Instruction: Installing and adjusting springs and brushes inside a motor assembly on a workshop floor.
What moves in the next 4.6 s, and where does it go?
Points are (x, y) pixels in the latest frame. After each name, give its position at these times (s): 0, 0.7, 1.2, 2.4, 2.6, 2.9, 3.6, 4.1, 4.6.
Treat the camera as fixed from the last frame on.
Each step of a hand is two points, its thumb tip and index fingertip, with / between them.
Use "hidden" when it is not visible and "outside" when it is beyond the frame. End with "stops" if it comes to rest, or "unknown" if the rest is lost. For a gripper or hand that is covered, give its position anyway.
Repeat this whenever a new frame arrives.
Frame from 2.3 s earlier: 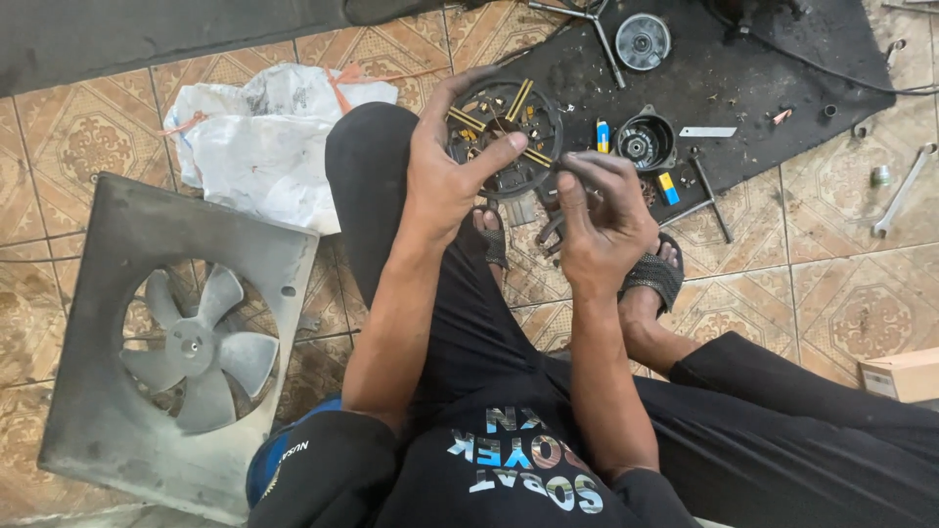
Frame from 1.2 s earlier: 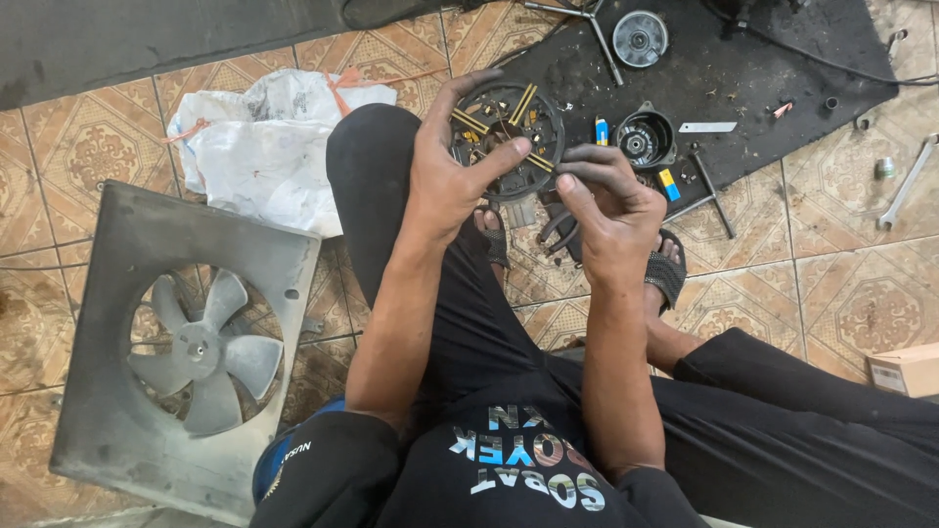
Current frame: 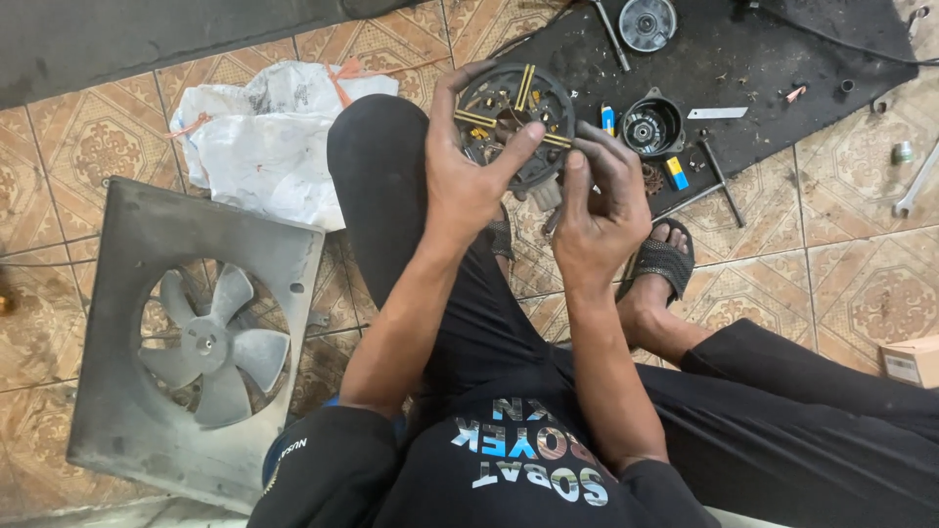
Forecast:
round black motor brush holder plate: (514, 125) (458, 223) (471, 269) (445, 241) (437, 237) stops
short thin wire: hidden hidden hidden hidden hidden (605, 162) (450, 159) (439, 167) (436, 188)
left hand: (537, 135)/(490, 68) (483, 233)/(408, 191) (487, 274)/(480, 221) (468, 227)/(448, 202) (459, 223)/(440, 190) (460, 223)/(446, 188) (454, 223)/(445, 194) (449, 220)/(446, 200) (454, 223)/(439, 198)
right hand: (570, 158)/(575, 144) (514, 188)/(511, 173) (494, 236)/(489, 219) (590, 241)/(606, 239) (610, 226)/(622, 225) (605, 177)/(595, 161) (445, 204)/(446, 181) (442, 212)/(447, 193) (444, 208)/(447, 197)

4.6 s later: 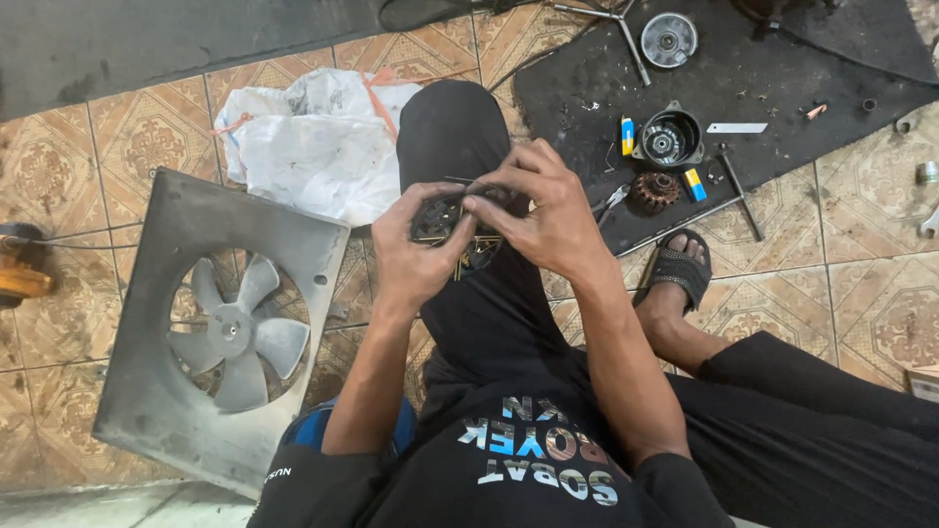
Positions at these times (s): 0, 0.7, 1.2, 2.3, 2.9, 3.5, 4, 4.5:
round black motor brush holder plate: (458, 230) (457, 234) (456, 235) (515, 237) (520, 239) (502, 234) stops
left hand: (476, 215)/(463, 191) (473, 217)/(461, 195) (470, 219)/(454, 190) (545, 249)/(501, 198) (547, 252)/(500, 196) (525, 250)/(487, 192) stops
right hand: (467, 200)/(472, 189) (470, 205)/(475, 192) (475, 207)/(466, 190) (551, 194)/(554, 189) (566, 210)/(601, 170) (540, 226)/(536, 207) (531, 222)/(527, 213) (510, 218)/(505, 214)

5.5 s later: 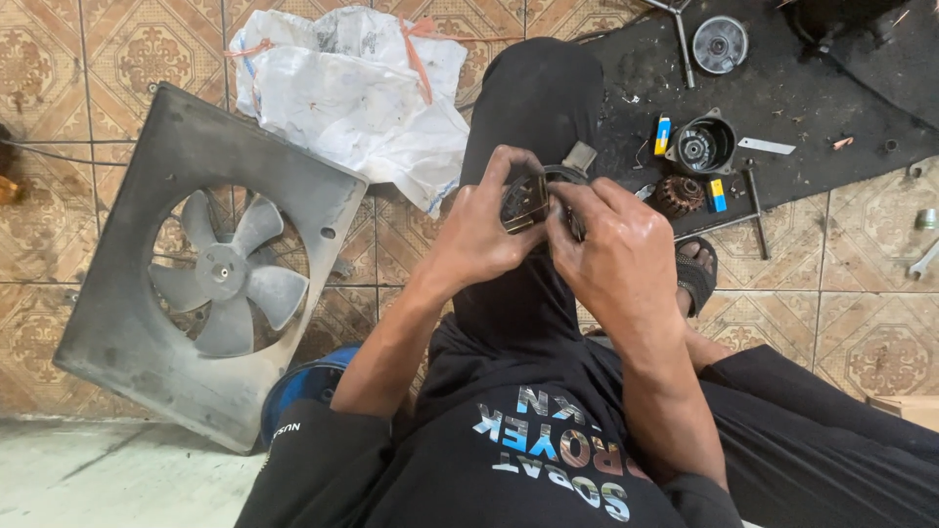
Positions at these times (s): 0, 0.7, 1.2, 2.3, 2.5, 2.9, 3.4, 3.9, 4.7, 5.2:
round black motor brush holder plate: (544, 211) (541, 209) (535, 209) (533, 216) (531, 216) (530, 219) (529, 218) (527, 220) stops
left hand: (556, 229)/(539, 168) (553, 217)/(543, 169) (542, 214)/(531, 175) (527, 217)/(515, 212) (523, 222)/(515, 215) (527, 225)/(517, 192) (526, 225)/(536, 194) (526, 223)/(541, 196) (525, 224)/(531, 197) (524, 224)/(528, 199)
right hand: (555, 201)/(552, 195) (554, 205)/(552, 195) (552, 206)/(552, 196) (540, 229)/(533, 223) stops

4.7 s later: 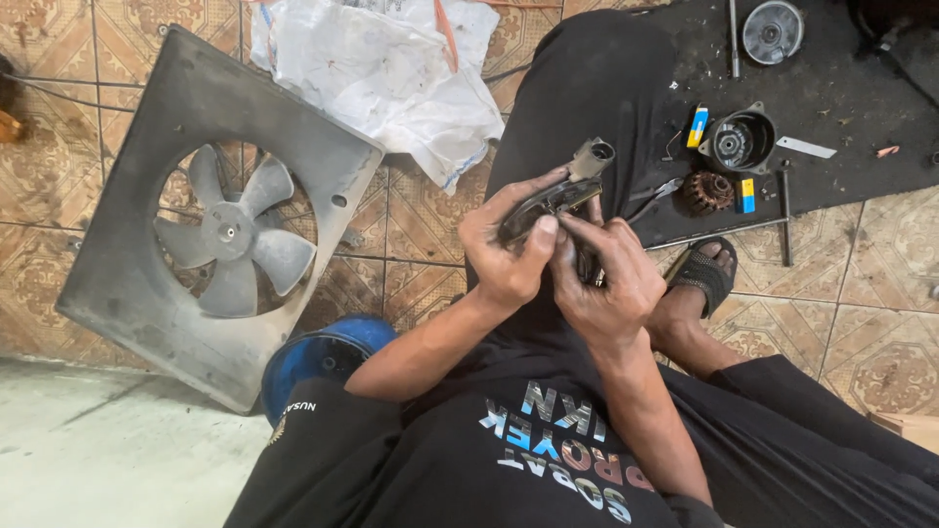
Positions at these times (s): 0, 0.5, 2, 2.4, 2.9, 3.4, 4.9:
left hand: (553, 213)/(562, 184) (553, 213)/(558, 186) (546, 208)/(549, 190) (549, 209)/(549, 193) (545, 204)/(551, 185) (540, 213)/(545, 192) (540, 214)/(546, 199)

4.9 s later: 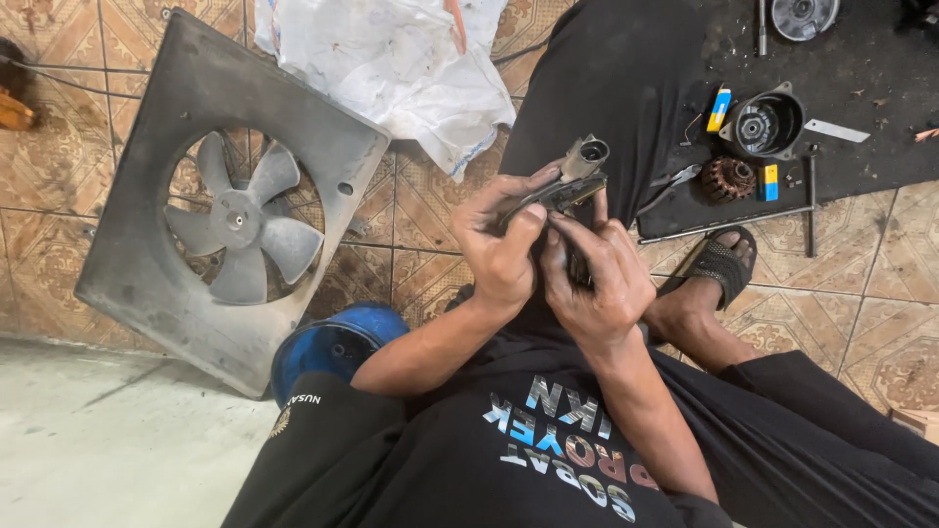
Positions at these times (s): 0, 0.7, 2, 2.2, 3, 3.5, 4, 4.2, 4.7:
round black motor brush holder plate: (552, 198) (553, 193) (556, 191) (558, 191) (568, 196) (564, 194) (568, 194) (569, 195) (584, 235)
left hand: (545, 208)/(552, 191) (549, 202)/(557, 184) (545, 201)/(552, 184) (544, 198)/(551, 183) (548, 196)/(553, 187) (534, 195)/(535, 191) (541, 196)/(541, 185) (542, 199)/(539, 189) (591, 259)/(603, 240)
right hand: (555, 223)/(551, 215) (556, 212)/(553, 201) (553, 213)/(549, 202) (555, 213)/(549, 204) (565, 214)/(560, 202) (561, 211)/(556, 199) (564, 213)/(560, 199) (565, 214)/(561, 203) (568, 265)/(590, 254)

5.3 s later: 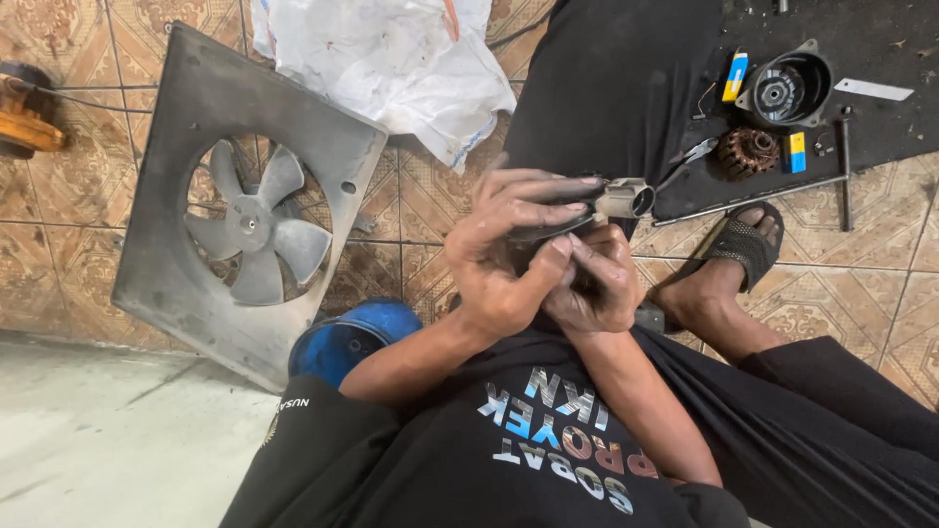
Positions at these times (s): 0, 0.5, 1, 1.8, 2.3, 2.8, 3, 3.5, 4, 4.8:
round black motor brush holder plate: (560, 224) (554, 222) (547, 222) (544, 223) (545, 218) (553, 208) (559, 208) (548, 199) (549, 202) (525, 209)
left hand: (567, 252)/(581, 223) (564, 232)/(571, 217) (559, 229)/(570, 211) (553, 234)/(567, 207) (532, 243)/(543, 219) (531, 244)/(527, 227) (533, 240)/(525, 224) (521, 234)/(506, 219) (511, 220)/(529, 192) (505, 191)/(499, 147)
right hand: (564, 245)/(573, 245) (558, 237)/(561, 236) (556, 236)/(558, 234) (547, 232)/(560, 232) (551, 235)/(551, 233) (555, 232)/(549, 231) (558, 230)/(550, 229) (549, 229)/(540, 226) (555, 227)/(553, 215) (697, 177)/(718, 159)

